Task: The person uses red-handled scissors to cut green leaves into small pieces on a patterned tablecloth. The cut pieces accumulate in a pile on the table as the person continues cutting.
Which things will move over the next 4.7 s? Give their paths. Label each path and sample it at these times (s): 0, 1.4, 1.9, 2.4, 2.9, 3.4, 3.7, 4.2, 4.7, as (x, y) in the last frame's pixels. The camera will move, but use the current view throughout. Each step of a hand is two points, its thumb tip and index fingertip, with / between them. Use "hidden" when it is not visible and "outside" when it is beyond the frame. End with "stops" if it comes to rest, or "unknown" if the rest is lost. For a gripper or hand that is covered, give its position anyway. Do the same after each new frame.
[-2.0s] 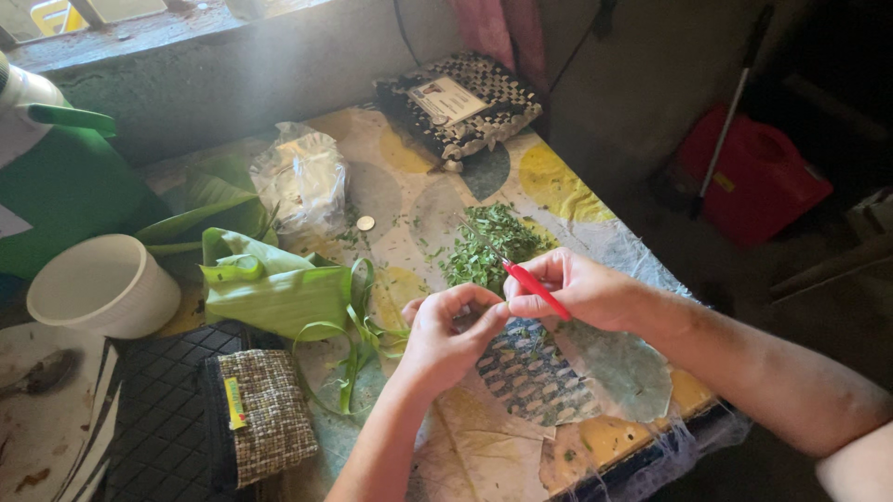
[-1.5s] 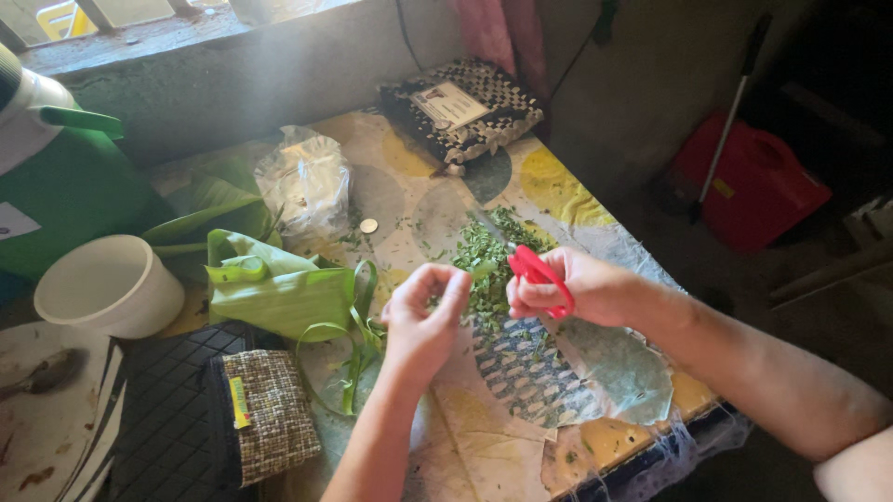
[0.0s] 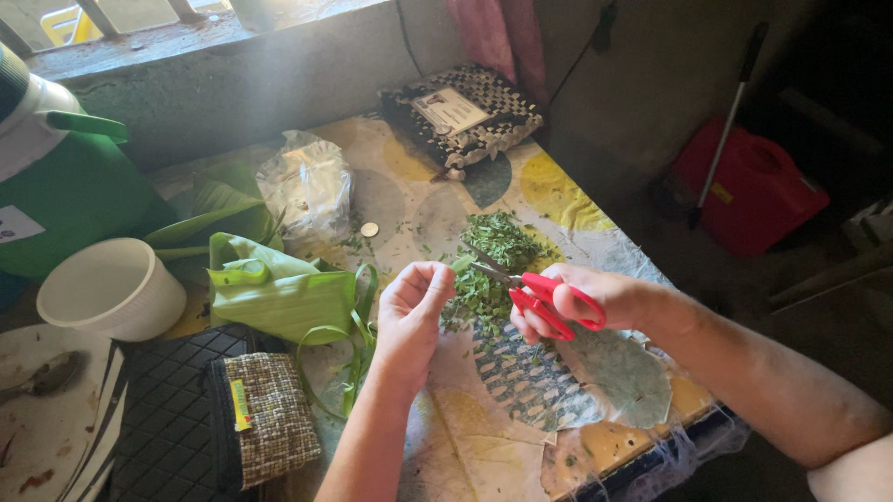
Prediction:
red-handled scissors: (526, 287) (521, 302) (523, 276) (523, 266) (520, 276) (520, 292) (523, 290) (519, 284) (523, 271)
narrow green leaf strip: (459, 265) (461, 272) (474, 281) (510, 307) (452, 263) (460, 272) (454, 265) (463, 270) (512, 305)
left hand: (445, 273)/(451, 278) (463, 279)/(464, 284) (473, 285)/(472, 292) (512, 315)/(503, 316) (439, 272)/(444, 276) (458, 279)/(461, 282) (446, 274)/(450, 276) (462, 277)/(463, 280) (512, 314)/(504, 312)
right hand: (573, 304)/(555, 336) (546, 340)/(547, 343) (522, 308)/(534, 324) (523, 306)/(522, 308) (541, 307)/(527, 321) (567, 316)/(542, 336) (570, 308)/(543, 337) (532, 317)/(542, 330) (522, 307)/(520, 313)

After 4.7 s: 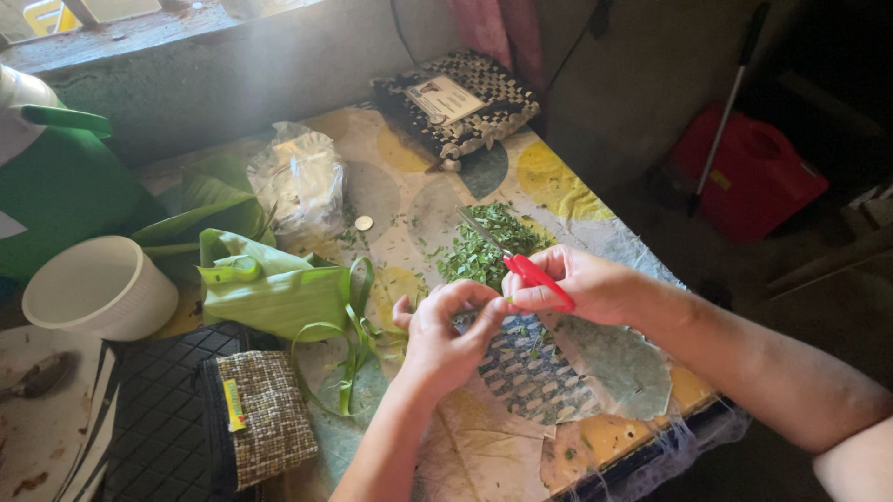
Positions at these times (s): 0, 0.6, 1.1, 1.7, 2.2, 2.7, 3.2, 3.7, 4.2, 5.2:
red-handled scissors: (518, 265) (513, 281) (520, 288) (521, 287) (520, 284) (516, 286) (515, 268) (515, 275) (513, 269) (513, 283)
narrow green leaf strip: (507, 300) (430, 256) (454, 268) (466, 272) (455, 264) (458, 270) (505, 301) (502, 299) (474, 279) (454, 265)
left hand: (507, 309)/(499, 307) (419, 263)/(424, 265) (454, 276)/(456, 281) (455, 276)/(458, 283) (445, 272)/(452, 279) (454, 275)/(458, 280) (512, 311)/(502, 310) (506, 305)/(497, 307) (473, 288)/(468, 289) (452, 274)/(455, 280)
right hand: (517, 302)/(515, 308) (557, 317)/(539, 328) (582, 305)/(551, 336) (571, 308)/(557, 332) (580, 304)/(549, 331) (523, 312)/(535, 334) (519, 301)/(515, 303) (519, 302)/(504, 301) (518, 306)/(515, 317) (532, 315)/(531, 331)

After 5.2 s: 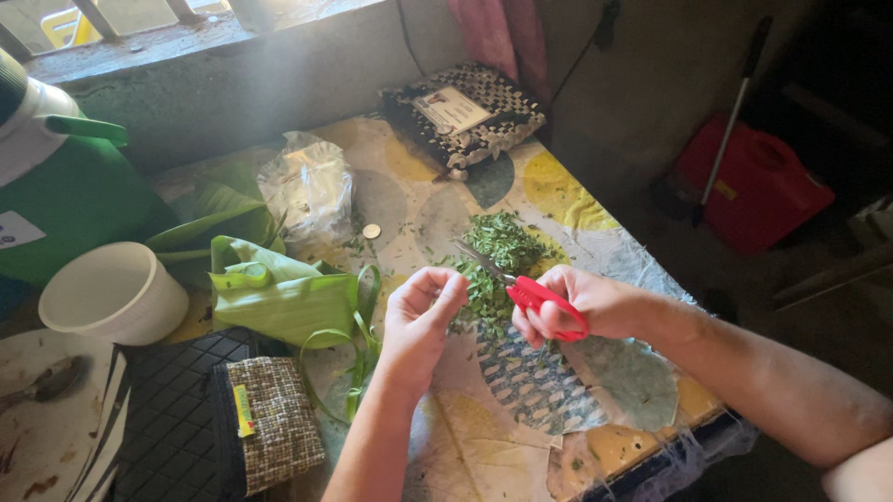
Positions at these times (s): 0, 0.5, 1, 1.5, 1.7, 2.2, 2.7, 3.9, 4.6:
red-handled scissors: (522, 290) (522, 287) (518, 296) (524, 274) (532, 263) (530, 291) (525, 292) (526, 267) (527, 296)
narrow green leaf strip: (463, 272) (464, 273) (466, 276) (508, 306) (512, 304) (448, 254) (464, 274) (508, 309) (457, 265)
left hand: (461, 281)/(464, 286) (460, 279)/(464, 284) (463, 283)/(467, 287) (514, 317)/(505, 317) (512, 316)/(504, 315) (437, 274)/(441, 273) (461, 283)/(465, 285) (507, 318)/(499, 313) (449, 280)/(454, 278)
right hand: (541, 322)/(539, 338) (522, 322)/(538, 340) (533, 343)/(544, 342) (521, 307)/(517, 310) (522, 298)/(523, 305) (566, 319)/(549, 339) (527, 319)/(536, 341) (519, 309)/(517, 316) (583, 331)/(544, 343)

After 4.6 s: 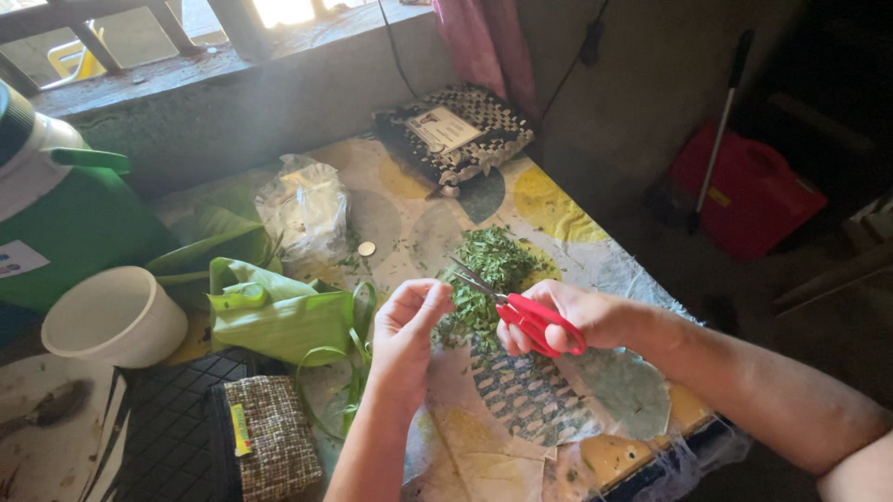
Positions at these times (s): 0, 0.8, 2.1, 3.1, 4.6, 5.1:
narrow green leaf strip: (448, 278) (460, 289) (446, 272) (461, 290) (455, 283) (453, 283)
left hand: (440, 292)/(445, 290) (460, 298)/(463, 301) (439, 291)/(444, 290) (461, 299)/(463, 303) (444, 293)/(449, 294) (443, 292)/(448, 293)
right hand: (567, 340)/(533, 353) (511, 333)/(523, 353) (548, 326)/(540, 346) (517, 336)/(526, 355) (551, 336)/(531, 354) (550, 327)/(541, 351)

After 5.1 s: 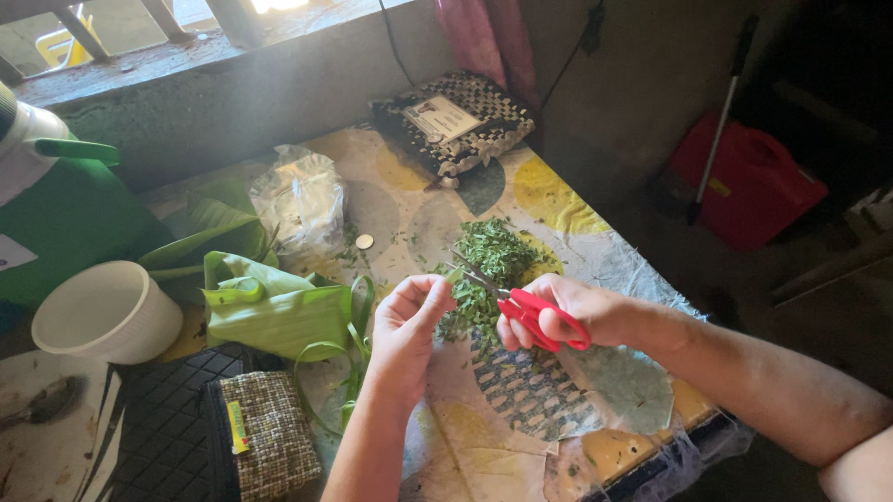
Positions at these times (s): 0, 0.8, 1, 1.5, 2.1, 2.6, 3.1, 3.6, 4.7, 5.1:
red-handled scissors: (515, 301) (510, 281) (515, 267) (519, 261) (510, 295) (508, 291) (516, 293) (515, 293) (516, 275) (517, 266)
narrow green leaf strip: (452, 278) (498, 313) (496, 306) (491, 299) (442, 259) (455, 271) (461, 277) (455, 270) (467, 281) (496, 307)
left hand: (442, 287)/(446, 288) (500, 325)/(489, 321) (488, 316)/(480, 315) (469, 305)/(467, 307) (422, 280)/(427, 279) (435, 286)/(439, 286) (438, 289)/(443, 289) (435, 285)/(439, 287) (450, 291)/(452, 293) (481, 313)/(478, 315)
right hand: (552, 323)/(541, 347) (506, 321)/(507, 322) (511, 301)/(513, 304) (516, 294)/(505, 290) (563, 343)/(521, 345) (523, 330)/(525, 339) (572, 315)/(532, 344) (571, 309)/(536, 343) (518, 301)/(531, 326) (511, 306)/(508, 305)

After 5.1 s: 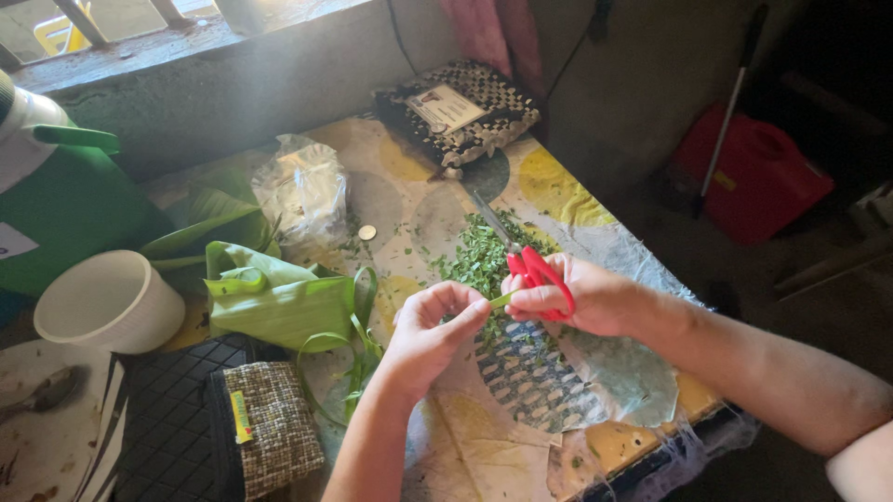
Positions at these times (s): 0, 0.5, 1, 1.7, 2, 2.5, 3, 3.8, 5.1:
red-handled scissors: (520, 259) (525, 251) (518, 281) (518, 284) (522, 287) (520, 290) (520, 291) (518, 290) (521, 267)
narrow green leaf strip: (500, 301) (499, 292) (442, 249) (463, 265) (460, 262) (462, 271) (475, 279) (463, 270) (501, 309)
left hand: (484, 307)/(481, 309) (483, 305)/(479, 308) (425, 278)/(427, 277) (448, 288)/(451, 287) (443, 282)/(446, 284) (451, 288)/(452, 288) (463, 293)/(463, 297) (454, 288)/(455, 288) (492, 321)/(486, 318)
right hand: (514, 300)/(511, 299) (521, 286)/(509, 280) (588, 318)/(531, 335) (525, 309)/(534, 335) (588, 304)/(548, 339) (551, 309)/(551, 335) (530, 313)/(552, 338) (527, 310)/(537, 342) (513, 306)/(513, 308)

